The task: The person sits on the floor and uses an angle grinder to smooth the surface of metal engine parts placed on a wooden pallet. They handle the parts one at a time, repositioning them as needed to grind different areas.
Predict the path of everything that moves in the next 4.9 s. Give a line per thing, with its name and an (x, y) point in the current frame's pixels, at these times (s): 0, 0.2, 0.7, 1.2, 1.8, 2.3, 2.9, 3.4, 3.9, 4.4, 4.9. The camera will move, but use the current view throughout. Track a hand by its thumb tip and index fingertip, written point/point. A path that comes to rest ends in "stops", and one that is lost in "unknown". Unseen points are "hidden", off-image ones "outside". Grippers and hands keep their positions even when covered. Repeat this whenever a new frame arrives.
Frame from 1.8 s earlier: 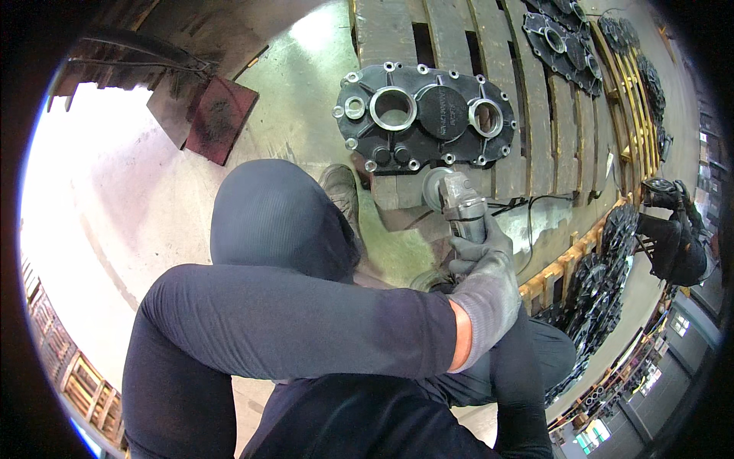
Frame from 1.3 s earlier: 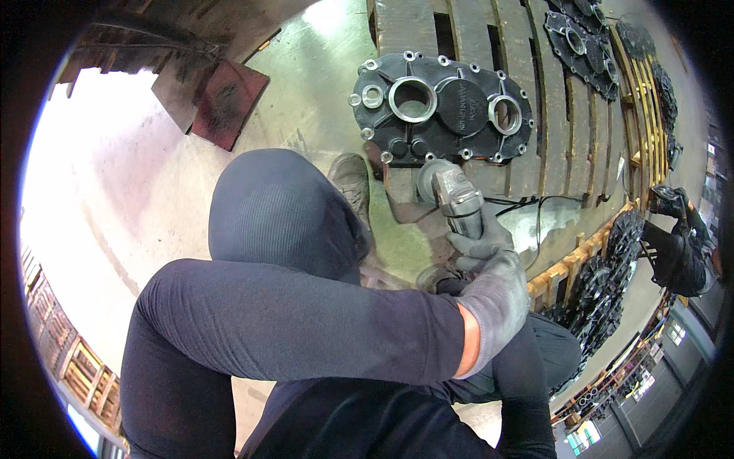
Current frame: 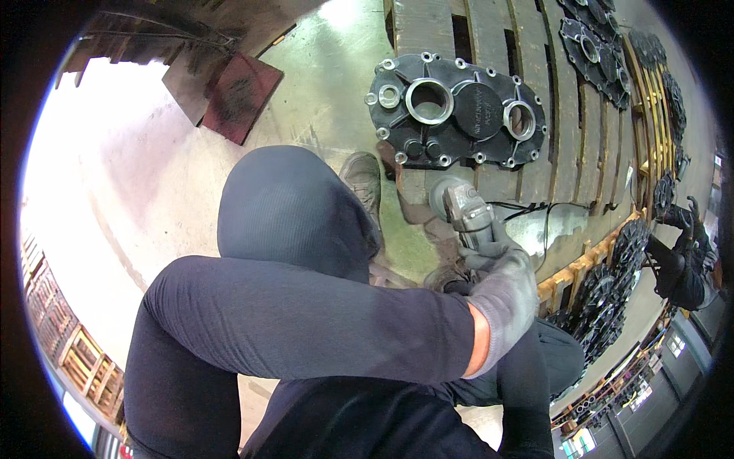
angle grinder: (475, 229) (455, 229) (430, 212) (420, 215) (481, 234) (623, 304) (619, 307) (618, 303) (620, 321) (611, 318) (615, 308)
black metal gearbox cover: (458, 111) (458, 111) (458, 111) (458, 111) (458, 111) (458, 111) (456, 101) (455, 89) (500, 94) (502, 53) (506, 114)
left hand: (494, 297)/(489, 287) (493, 306)/(494, 292) (499, 297)/(498, 287) (494, 293)/(496, 276) (496, 311)/(497, 305) (464, 236)/(463, 220) (443, 132)/(464, 107) (450, 117)/(465, 95) (453, 64)/(475, 42) (491, 43)/(484, 32) (508, 99)/(507, 96)
right hand: (459, 248)/(476, 210) (443, 255)/(456, 212) (416, 239)/(434, 197) (406, 240)/(423, 197) (466, 265)/(484, 232) (657, 295)/(643, 274) (646, 301)/(631, 282) (641, 297)/(628, 276) (651, 302)/(638, 285) (646, 308)/(629, 288) (647, 294)/(628, 278)

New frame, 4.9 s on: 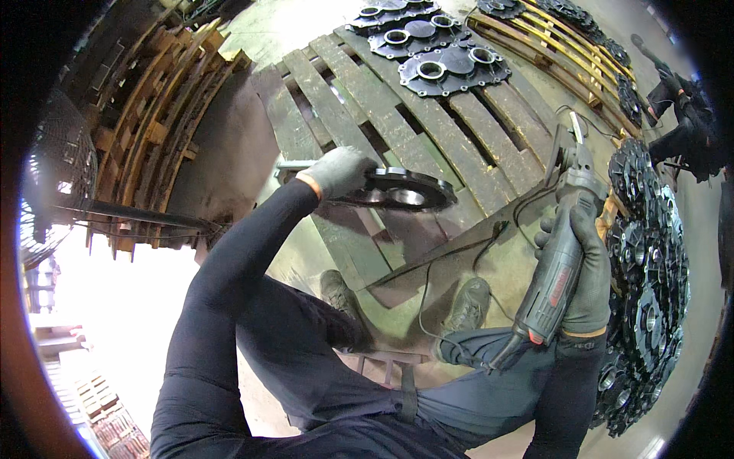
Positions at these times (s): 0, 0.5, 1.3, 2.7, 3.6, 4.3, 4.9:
angle grinder: (559, 262) (552, 263) (494, 226) (448, 208) (441, 212) (424, 200) (402, 204)
black metal gearbox cover: (378, 188) (369, 205) stops
left hand: (364, 179)/(369, 176) (376, 181)/(380, 168) (411, 310)/(407, 306) (411, 320)/(418, 315) (406, 325)/(423, 315) (417, 316)/(428, 300) (416, 311)/(419, 306)
right hand: (580, 209)/(557, 218) (576, 213)/(555, 223) (478, 204)/(485, 201) (425, 187)/(441, 190) (419, 192)/(434, 197) (397, 194)/(421, 187) (380, 199)/(399, 190)

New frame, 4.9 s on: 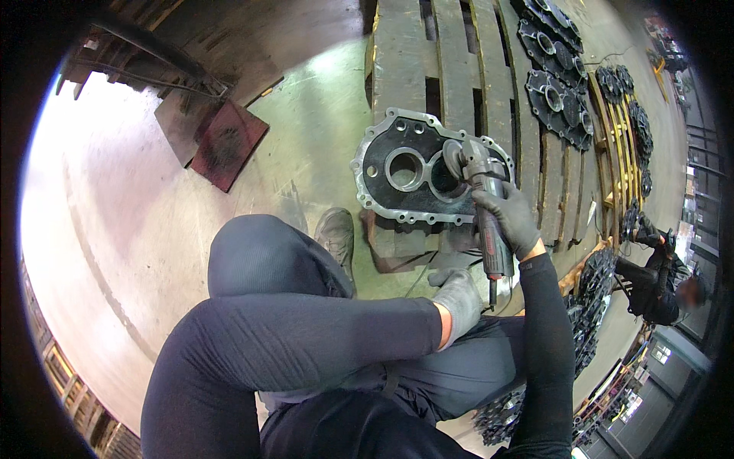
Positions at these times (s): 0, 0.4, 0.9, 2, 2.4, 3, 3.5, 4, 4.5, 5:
angle grinder: (487, 209) (472, 204) (456, 205) (435, 205) (452, 212) (483, 203) (475, 208) (483, 214) (508, 220) (517, 215)
left hand: (449, 313)/(447, 305) (448, 313)/(456, 304) (457, 313)/(458, 305) (469, 301)/(479, 289) (447, 319)/(462, 306) (455, 319)/(456, 309) (451, 321)/(455, 308) stops
right hand: (476, 193)/(484, 188) (458, 194)/(465, 183) (440, 200)/(450, 183) (438, 234)/(442, 185) (460, 240)/(459, 193) (491, 232)/(492, 185) (483, 234)/(483, 188) (494, 240)/(491, 192) (515, 239)/(512, 199) (520, 237)/(526, 198)

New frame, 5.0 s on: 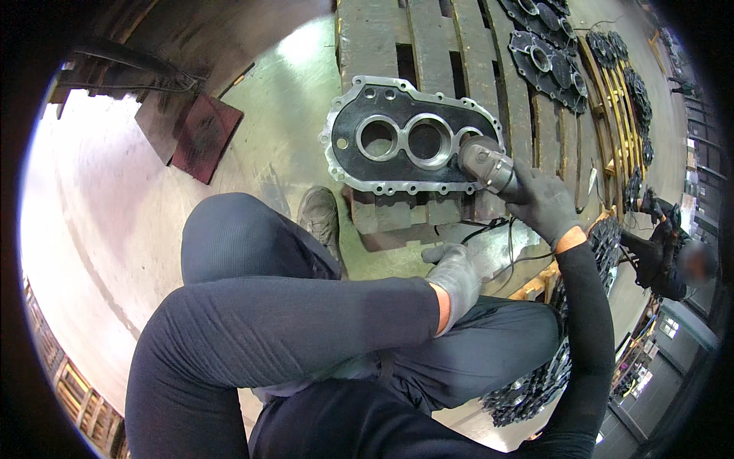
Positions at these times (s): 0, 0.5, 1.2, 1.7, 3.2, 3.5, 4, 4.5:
angle grinder: (508, 180) (507, 184) (527, 183) (520, 205) (507, 209) (507, 193) (492, 159) (467, 151)
right hand: (514, 204)/(517, 161) (512, 209)/(513, 164) (533, 203)/(536, 170) (511, 195)/(518, 184) (496, 204)/(512, 208) (495, 186)/(514, 181) (477, 156)/(496, 147) (453, 158)/(477, 135)

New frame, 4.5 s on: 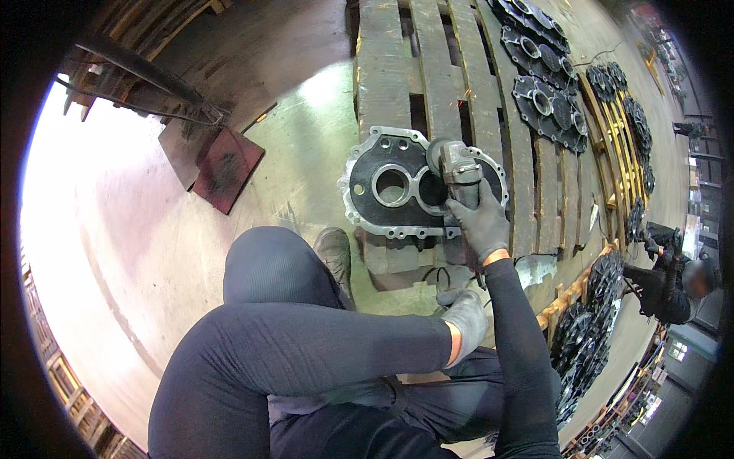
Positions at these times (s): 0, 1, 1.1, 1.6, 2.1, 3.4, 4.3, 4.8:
angle grinder: (464, 195) (414, 181) (412, 185) (389, 217) (384, 258) (452, 276) (496, 264) (514, 238)
left hand: (452, 334)/(450, 325) (441, 333)/(448, 324) (442, 335)/(443, 327) (440, 354)/(442, 345) (405, 370)/(407, 360) (411, 364)/(415, 352) stops
right hand: (452, 202)/(474, 178) (399, 192)/(421, 164) (397, 195)/(417, 167) (373, 228)/(388, 190) (370, 279)/(386, 233) (440, 291)/(457, 262) (484, 268)/(501, 255) (504, 237)/(521, 226)

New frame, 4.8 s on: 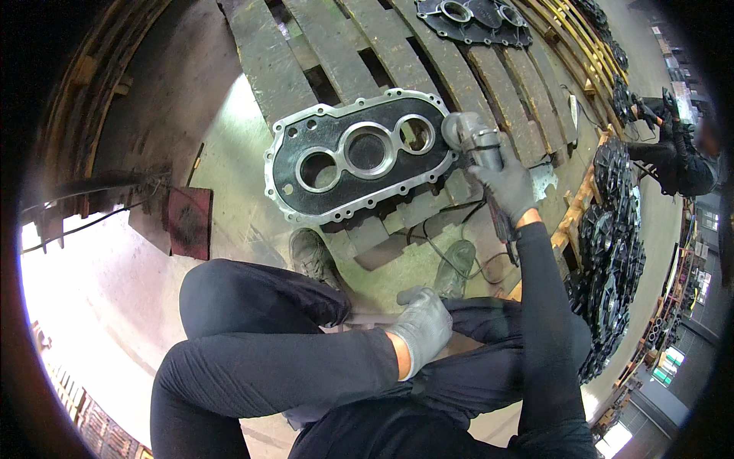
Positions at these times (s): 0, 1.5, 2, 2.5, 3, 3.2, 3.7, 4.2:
angle grinder: (490, 166) (460, 221) (485, 234) (606, 246) (560, 236) (532, 220) (492, 166) (478, 139)
left hand: (420, 337)/(420, 324) (420, 318)/(415, 313) (415, 310)/(413, 306) (384, 261)/(379, 258) (401, 243)/(399, 235) (435, 274)/(432, 268) (437, 294)/(437, 283) (446, 291)/(446, 277)
right hand: (476, 169)/(494, 149) (445, 232)/(461, 206) (475, 230)/(481, 209) (638, 217)/(616, 200) (574, 208)/(558, 205) (531, 194)/(524, 190) (481, 145)/(476, 145) (463, 117)/(463, 124)

